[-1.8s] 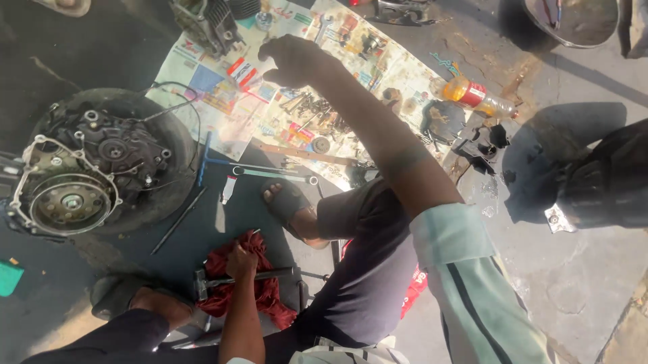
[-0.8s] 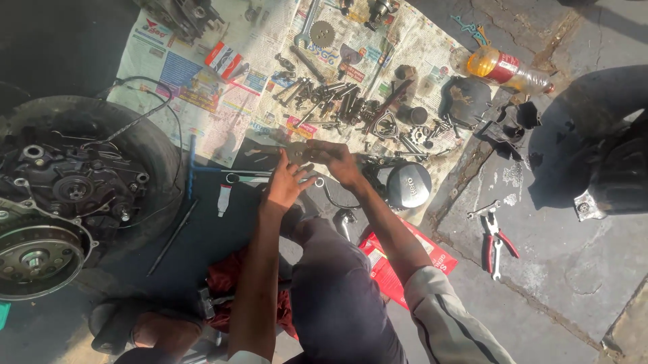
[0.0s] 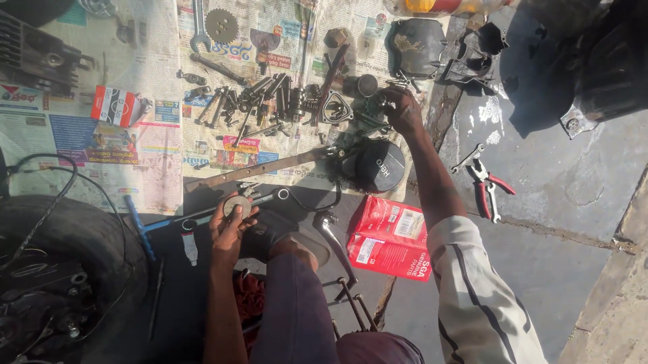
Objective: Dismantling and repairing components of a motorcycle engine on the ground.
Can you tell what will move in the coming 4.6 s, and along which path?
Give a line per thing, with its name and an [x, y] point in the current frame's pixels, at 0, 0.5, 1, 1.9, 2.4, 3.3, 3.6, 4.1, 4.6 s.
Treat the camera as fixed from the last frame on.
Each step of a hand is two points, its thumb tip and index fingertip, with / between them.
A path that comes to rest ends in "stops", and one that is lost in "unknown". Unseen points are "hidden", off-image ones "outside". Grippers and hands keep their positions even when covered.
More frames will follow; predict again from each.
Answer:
round toothed metal gear: [237, 207] [231, 213] [224, 213] outside outside outside outside outside outside
left hand: [237, 206]/[238, 193] [229, 211]/[230, 199] [222, 219]/[223, 202] outside outside outside outside outside outside
right hand: [383, 106]/[382, 92] [386, 95]/[390, 88] [387, 128]/[388, 122] outside outside outside outside outside outside

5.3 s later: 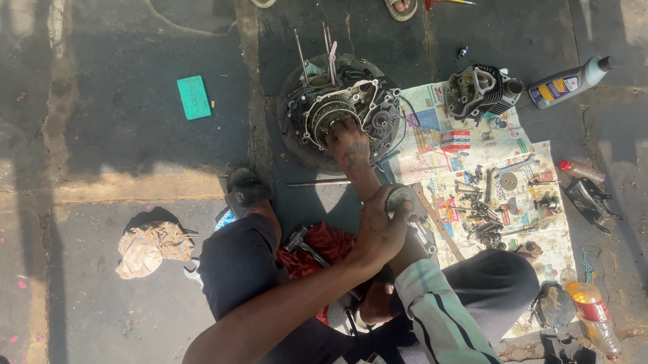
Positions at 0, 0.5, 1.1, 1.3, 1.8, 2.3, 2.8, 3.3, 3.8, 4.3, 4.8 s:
round toothed metal gear: [400, 200] [404, 203] [404, 204] [404, 204] [406, 202] [400, 194] [399, 206] [578, 306] [561, 263] [625, 309] [530, 245]
left hand: [409, 202]/[408, 190] [413, 207]/[411, 192] [413, 205]/[410, 192] [414, 204]/[412, 193] [415, 204]/[416, 195] [412, 200]/[412, 187] [410, 205]/[408, 198] [588, 312]/[579, 296] [570, 269]/[558, 257] [635, 307]/[621, 300] [490, 177]/[467, 195]
right hand: [332, 132]/[335, 126] [347, 139]/[352, 125] [345, 132]/[346, 122] [346, 130]/[346, 121] [339, 133]/[350, 122] [328, 140]/[345, 137] [360, 220]/[376, 209] [510, 362]/[506, 356] [520, 325]/[520, 327] [529, 266]/[527, 268] [466, 191]/[474, 178]

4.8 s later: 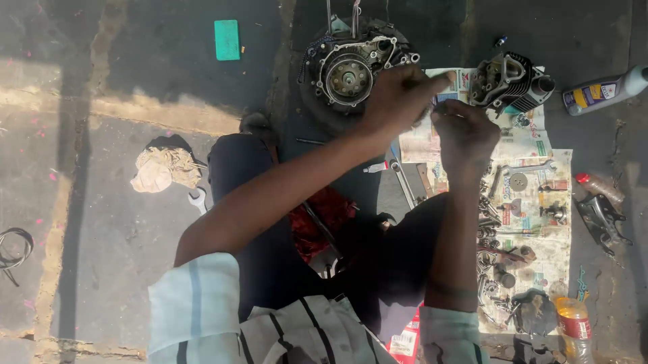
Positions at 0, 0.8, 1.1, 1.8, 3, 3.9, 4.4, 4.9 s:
round toothed metal gear: [489, 171] outside outside [311, 1] outside hidden hidden hidden
left hand: [449, 78]/[427, 101] outside outside outside outside [329, 65]/[351, 36] stops
right hand: [438, 114]/[449, 103] [351, 71]/[358, 64] [351, 63]/[358, 65] [349, 60]/[353, 70] [357, 83]/[358, 83] [347, 68]/[355, 59] [344, 68]/[356, 75] [345, 68]/[359, 74]

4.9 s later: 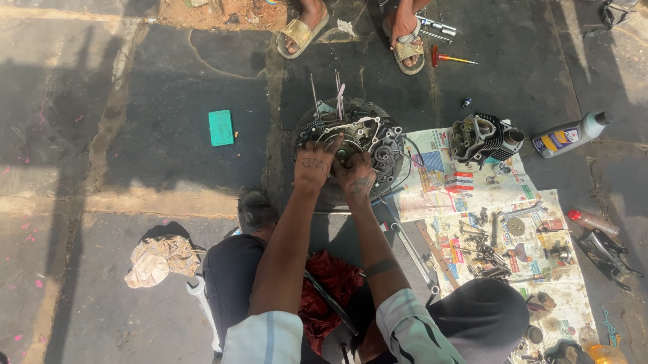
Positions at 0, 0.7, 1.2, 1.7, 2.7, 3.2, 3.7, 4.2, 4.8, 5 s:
right hand: [337, 160]/[349, 164] [344, 165]/[346, 154] [346, 176]/[345, 157] [340, 161]/[350, 153] [348, 162]/[349, 156] [346, 166]/[351, 156] [345, 160]/[350, 156] [341, 155]/[347, 161] [339, 162]/[355, 149] [342, 148]/[346, 162]

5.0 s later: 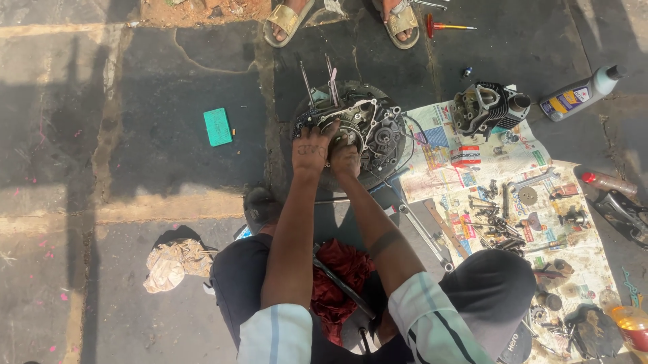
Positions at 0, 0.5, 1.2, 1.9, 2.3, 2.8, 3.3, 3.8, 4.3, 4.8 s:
round toothed metal gear: hidden hidden hidden hidden hidden hidden hidden [346, 212] [366, 221] [340, 204]
left hand: [323, 148]/[338, 118] [321, 147]/[339, 121] [323, 152]/[339, 124] [327, 159]/[341, 124] [325, 166]/[337, 130] [324, 164]/[336, 130] [322, 166]/[329, 136] [338, 178]/[352, 183] [349, 178]/[383, 187] [348, 201]/[347, 192]
right hand: [340, 139]/[346, 152] [345, 140]/[355, 147] [348, 157]/[350, 148] [343, 159]/[353, 150] [340, 167]/[354, 151] [338, 165]/[348, 148] [335, 206]/[348, 189] [344, 231]/[347, 199] [351, 238]/[367, 199] [349, 209]/[343, 192]

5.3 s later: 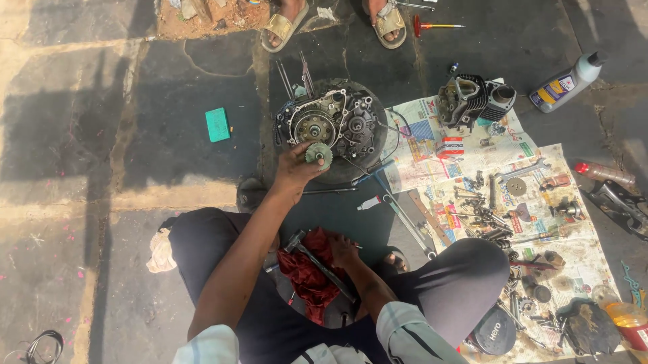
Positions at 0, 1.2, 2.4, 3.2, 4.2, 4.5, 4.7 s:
round toothed metal gear: [318, 156] [356, 149] [353, 121] hidden [351, 123] [344, 123] [340, 121]
engine crankcase with flywheel: [326, 120] [326, 120] [309, 91] [306, 89] [341, 111] [346, 118] [344, 120]
red cloth rag: [314, 271] [315, 296] stops
left hand: [323, 161]/[320, 146] [360, 163]/[356, 134] [343, 109]/[346, 100] [349, 112]/[350, 101] [341, 124]/[345, 109] [339, 126]/[339, 107] [338, 129]/[337, 108]
right hand: [322, 275]/[328, 246] [357, 170]/[368, 142] [357, 132]/[354, 107] [357, 129]/[360, 116] [355, 135]/[356, 122] [351, 136]/[348, 121] [346, 135]/[343, 122]

